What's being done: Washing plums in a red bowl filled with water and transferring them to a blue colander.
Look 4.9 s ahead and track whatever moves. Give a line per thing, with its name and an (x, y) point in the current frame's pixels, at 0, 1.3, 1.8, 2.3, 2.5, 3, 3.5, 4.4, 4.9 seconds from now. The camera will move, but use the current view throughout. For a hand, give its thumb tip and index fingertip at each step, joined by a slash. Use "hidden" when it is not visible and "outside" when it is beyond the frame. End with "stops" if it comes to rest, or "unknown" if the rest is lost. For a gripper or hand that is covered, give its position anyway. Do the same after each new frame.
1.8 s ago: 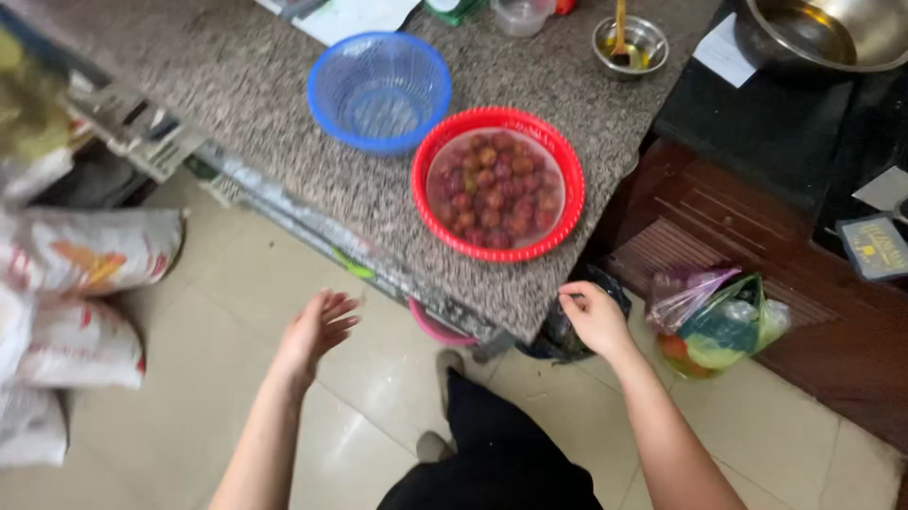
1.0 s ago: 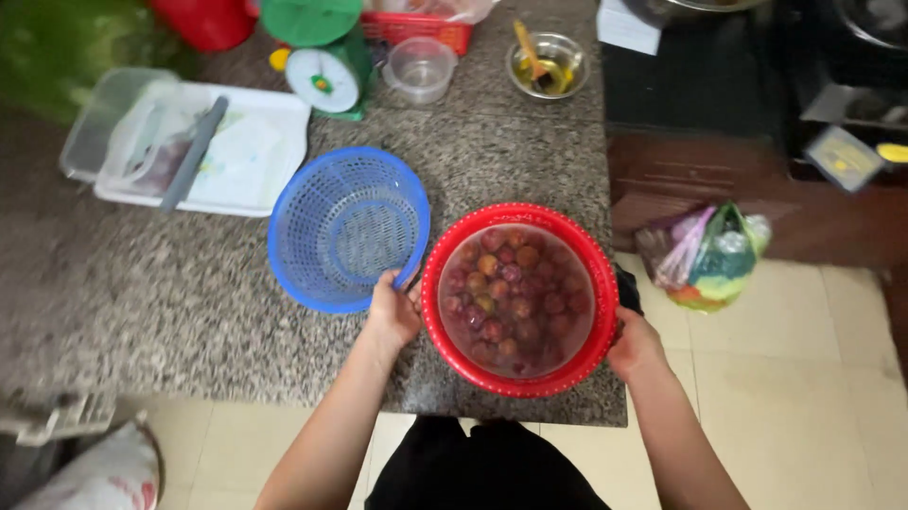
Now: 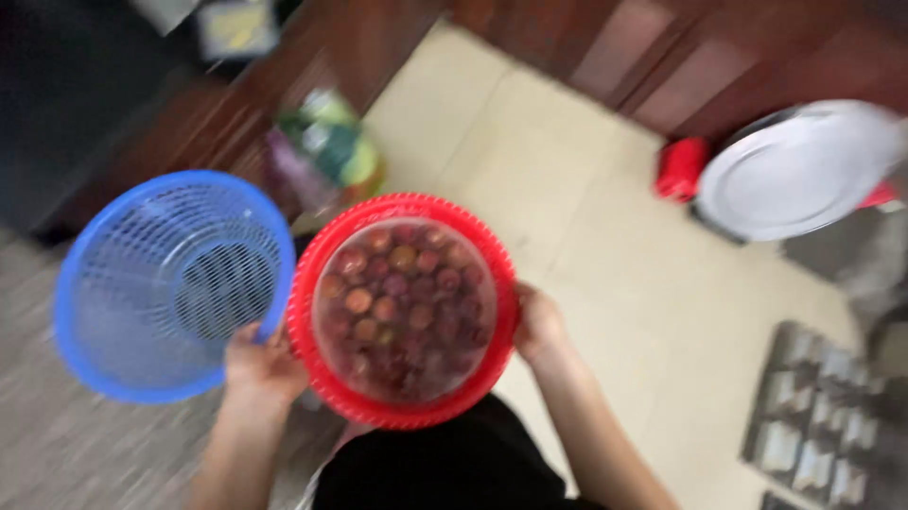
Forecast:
red plastic bowl: (402, 310) (551, 139) (518, 57) (498, 49) (483, 57) stops
blue plastic colander: (176, 286) (362, 102) (343, 20) (325, 19) outside outside outside outside outside
left hand: (265, 322)/(279, 317) (413, 131)/(442, 115) (396, 65)/(408, 64) (385, 53)/(403, 36) (434, 38)/(433, 17) (635, 45)/(615, 39) (468, 33)/(462, 26) (453, 56)/(440, 33) (458, 55)/(460, 37)
right hand: (513, 283)/(490, 280) (678, 92)/(659, 91) (627, 28)/(610, 27) (599, 22)/(622, 4) outside outside outside (505, 44)/(518, 37) (506, 46)/(494, 29)

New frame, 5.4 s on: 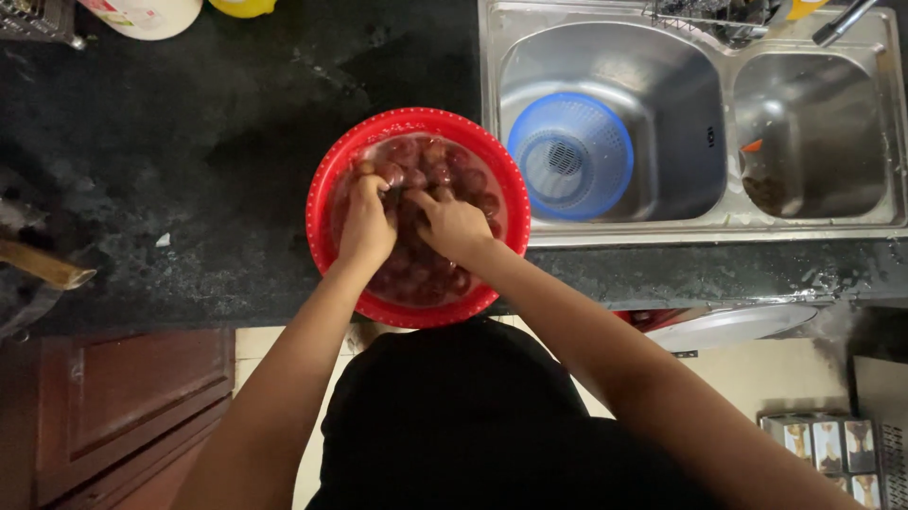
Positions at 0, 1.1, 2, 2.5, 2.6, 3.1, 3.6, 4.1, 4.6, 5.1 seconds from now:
left hand: (388, 207)/(382, 181) (417, 204)/(407, 197) (407, 214)/(396, 193) (396, 194)/(390, 189) (402, 200)/(400, 194) (402, 196)/(392, 201) (396, 194)/(389, 193) (398, 197)/(394, 195) (396, 195)/(393, 195) (394, 190)/(387, 176)
right hand: (412, 225)/(414, 189) (425, 197)/(430, 205) (432, 203)/(431, 194) (427, 202)/(429, 193) (427, 198)/(436, 209) (435, 190)/(443, 197) (428, 194)/(439, 198) (427, 195)/(442, 206) (421, 198)/(442, 217) (439, 156)/(433, 203)

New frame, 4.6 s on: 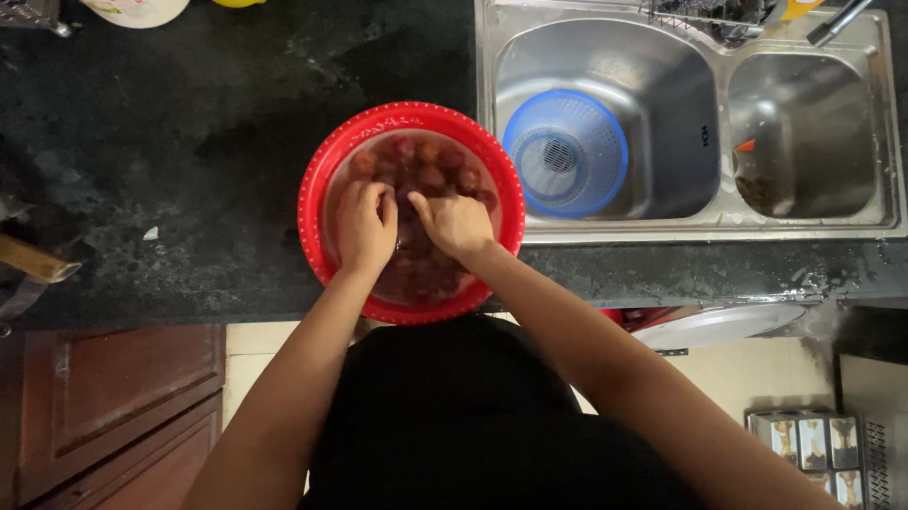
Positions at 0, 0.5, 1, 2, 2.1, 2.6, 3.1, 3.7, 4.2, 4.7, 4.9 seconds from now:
left hand: (390, 195)/(387, 194) (388, 189)/(382, 175) (488, 245)/(496, 196) (331, 117)/(364, 145) (358, 147)/(374, 134) (346, 152)/(391, 136) (350, 169)/(394, 149) (369, 172)/(386, 146) (377, 209)/(373, 183) (394, 211)/(379, 191) (384, 200)/(378, 194)
right hand: (415, 198)/(436, 216) (434, 155)/(428, 202) (491, 133)/(421, 124) (468, 142)/(404, 150) (472, 139)/(422, 127) (483, 132)/(440, 113) (498, 152)/(420, 110) (388, 193)/(390, 159) (448, 184)/(448, 146) (437, 166)/(438, 164) (433, 185)/(444, 182)

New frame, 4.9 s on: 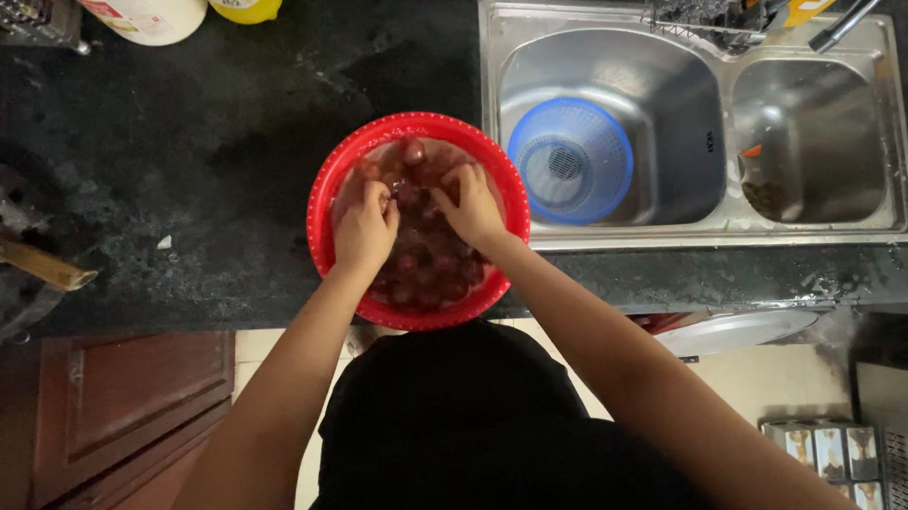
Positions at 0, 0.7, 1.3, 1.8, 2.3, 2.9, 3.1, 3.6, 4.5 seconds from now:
handful of plums: hidden hidden hidden hidden hidden hidden (431, 197) (466, 211) (553, 173)
left hand: (391, 200)/(386, 194) (398, 204)/(386, 191) (405, 200)/(392, 202) (404, 222)/(404, 199) (381, 184)/(392, 210) (398, 185)/(406, 194) (389, 181)/(404, 198) (443, 180)/(467, 174) (391, 228)/(396, 221)
right hand: (441, 185)/(451, 182) (437, 204)/(436, 176) (429, 188)/(427, 186) (424, 248)/(420, 220) (417, 208)/(424, 199) (447, 160)/(436, 182) (440, 162)/(432, 164) (455, 174)/(442, 175) (554, 156)/(554, 163)

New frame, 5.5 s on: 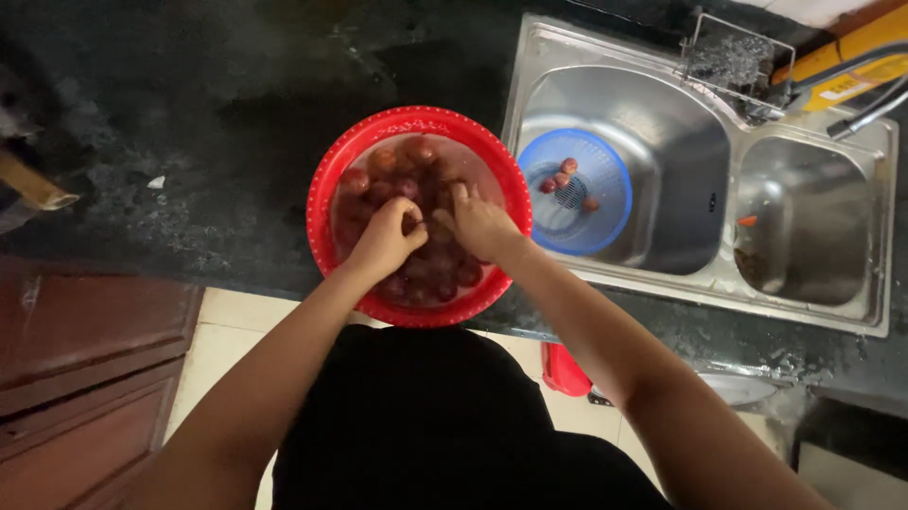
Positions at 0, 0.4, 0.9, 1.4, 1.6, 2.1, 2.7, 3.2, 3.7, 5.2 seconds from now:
handful of plums: hidden hidden hidden hidden hidden hidden hidden hidden (394, 221) (521, 226)
left hand: (425, 233)/(415, 215) (412, 220)/(410, 206) (409, 205)/(401, 199) (386, 189)/(398, 209) (410, 216)/(411, 207) (417, 220)/(420, 214) (410, 207)/(405, 208) (415, 215)/(408, 217) (406, 215)/(396, 208) (360, 280)/(369, 255)
right hand: (439, 215)/(456, 183) (428, 214)/(418, 201) (412, 216)/(420, 201) (430, 197)/(437, 218) (436, 212)/(435, 197) (430, 203)/(428, 196) (429, 223)/(424, 202) (424, 206)/(433, 207) (430, 203)/(432, 222) (515, 235)/(507, 226)

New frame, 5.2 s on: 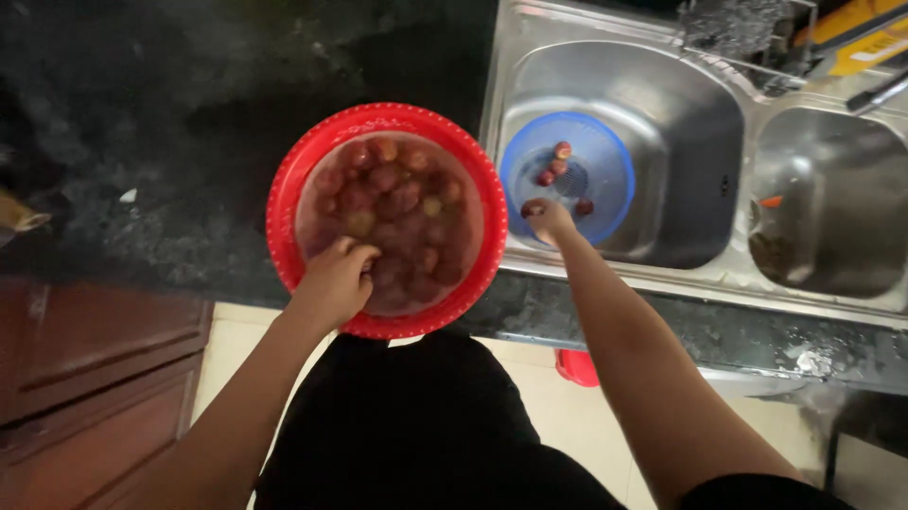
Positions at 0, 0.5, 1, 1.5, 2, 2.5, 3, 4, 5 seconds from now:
handful of plums: (533, 210) (558, 194) stops
left hand: (368, 276)/(376, 250) (393, 227)/(382, 226) (383, 244)/(392, 220) (408, 282)/(407, 242) (395, 212)/(390, 213) (372, 196)/(381, 217) (376, 205)/(380, 200) (376, 202)/(376, 199) (390, 215)/(385, 216)
right hand: (527, 220)/(519, 211) (427, 252)/(403, 226) (408, 237)/(420, 204) (407, 223)/(415, 201) (408, 228)/(406, 208) (407, 215)/(413, 210) (408, 214)/(426, 199) (403, 217)/(409, 220) (404, 231)/(400, 205)

